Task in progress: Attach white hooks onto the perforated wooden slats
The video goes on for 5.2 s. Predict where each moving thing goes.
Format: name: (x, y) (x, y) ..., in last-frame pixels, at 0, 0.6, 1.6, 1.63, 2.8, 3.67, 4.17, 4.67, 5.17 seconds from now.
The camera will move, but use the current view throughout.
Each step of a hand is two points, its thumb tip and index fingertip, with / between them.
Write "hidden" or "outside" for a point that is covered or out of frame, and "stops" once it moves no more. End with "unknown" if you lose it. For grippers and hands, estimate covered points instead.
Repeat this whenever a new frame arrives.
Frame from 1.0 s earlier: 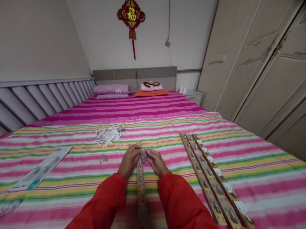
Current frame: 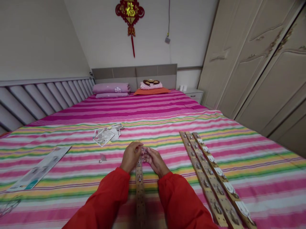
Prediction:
clear adhesive hook: (143, 151) (144, 149) (137, 143) (137, 143) (137, 145) stops
left hand: (140, 148)/(143, 145) (143, 146)/(143, 144) (137, 142)/(136, 144) (137, 143)/(136, 144) (136, 147)/(136, 141) (139, 147)/(140, 143) unknown
right hand: (148, 148)/(143, 148) (148, 147)/(148, 148) (139, 142)/(142, 146) (140, 143)/(142, 147) (139, 144)/(142, 148) (139, 146)/(135, 145) (139, 147)/(136, 150) (140, 146)/(140, 151) (151, 173)/(152, 175)

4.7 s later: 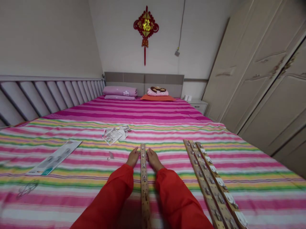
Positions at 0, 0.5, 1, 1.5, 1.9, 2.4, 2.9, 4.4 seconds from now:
perforated wooden slat: (144, 182) (144, 182) (144, 182) (147, 186) (172, 183) (190, 182) (194, 188) (194, 188)
clear adhesive hook: (143, 148) (143, 148) (143, 148) (142, 149) (164, 144) (183, 147) stops
left hand: (140, 152)/(139, 146) (136, 168)/(137, 163) (135, 183)/(136, 177) (135, 185)/(136, 179) (136, 187)/(136, 180) (136, 187)/(136, 181) outside/(131, 205) outside/(123, 210)
right hand: (147, 148)/(145, 153) (157, 174)/(157, 177) outside outside outside outside unknown

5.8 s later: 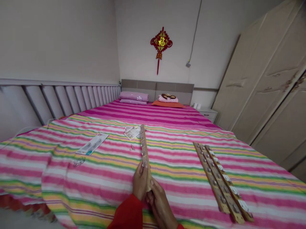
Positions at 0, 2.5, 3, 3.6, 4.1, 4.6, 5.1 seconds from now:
perforated wooden slat: (145, 156) (142, 170) (141, 173) (153, 165) (152, 166) (153, 166) (154, 166)
left hand: (148, 164)/(144, 160) (130, 138)/(133, 144) (128, 137)/(130, 143) (143, 150)/(142, 149) (155, 169)/(151, 161) stops

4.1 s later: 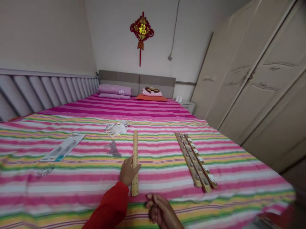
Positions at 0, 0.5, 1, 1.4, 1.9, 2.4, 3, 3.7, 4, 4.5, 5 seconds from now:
perforated wooden slat: (186, 157) (186, 157) (185, 160) (186, 162) (173, 158) (135, 151) (127, 152) (129, 152) (127, 152) (126, 160) (134, 164)
left hand: (139, 164)/(135, 156) (139, 163)/(134, 155) (139, 163)/(134, 156) (140, 164)/(136, 157) (137, 162)/(133, 157) (141, 166)/(132, 154) (121, 149)/(125, 151) (120, 138)/(122, 140) (120, 138)/(123, 141) unknown
right hand: (155, 195)/(149, 197) (200, 185)/(199, 187) (194, 187)/(192, 186) (194, 188)/(191, 185) (183, 188)/(181, 185) (137, 171)/(136, 166) (126, 172)/(127, 166) (129, 171)/(129, 164) (128, 175)/(128, 168) (134, 191)/(132, 181) (145, 197)/(141, 187)

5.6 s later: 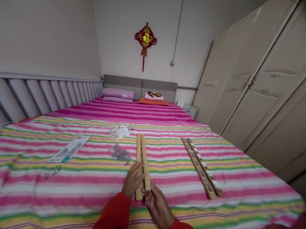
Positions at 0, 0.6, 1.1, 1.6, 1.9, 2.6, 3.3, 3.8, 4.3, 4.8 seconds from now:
perforated wooden slat: (197, 165) (197, 165) (196, 164) (192, 165) (175, 162) (137, 149) (136, 149) (134, 153) (134, 158) (130, 169)
left hand: (144, 173)/(145, 164) (145, 175)/(145, 167) (145, 175)/(145, 167) (145, 175)/(145, 167) (145, 173)/(144, 167) (140, 163)/(133, 156) (130, 154)/(133, 154) (128, 141)/(131, 144) (124, 139)/(126, 142) (115, 135)/(120, 140)
right hand: (152, 183)/(147, 185) (215, 200)/(205, 202) (214, 194)/(211, 191) (204, 192)/(202, 190) (185, 187)/(184, 186) (136, 175)/(137, 170) (136, 171)/(138, 167) (136, 178)/(136, 172) (139, 186)/(137, 181) (144, 211)/(140, 199)

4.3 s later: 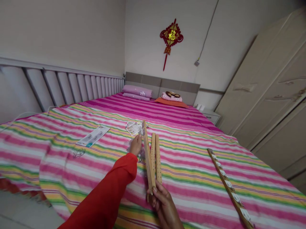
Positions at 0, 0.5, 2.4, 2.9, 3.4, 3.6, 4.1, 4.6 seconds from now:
perforated wooden slat: (148, 156) (143, 166) (153, 163) stops
wooden slat with white hooks: (228, 184) (228, 184) (229, 182) (228, 183) (194, 166) (169, 158) (149, 151) (148, 151)
left hand: (141, 135)/(143, 138) (133, 130)/(137, 135) unknown
right hand: (153, 187)/(151, 181) (156, 215)/(151, 200) (256, 224)/(250, 221) (249, 220)/(248, 218) (206, 201)/(205, 197) (178, 184)/(177, 181) (153, 173)/(151, 167) (151, 172)/(149, 165)

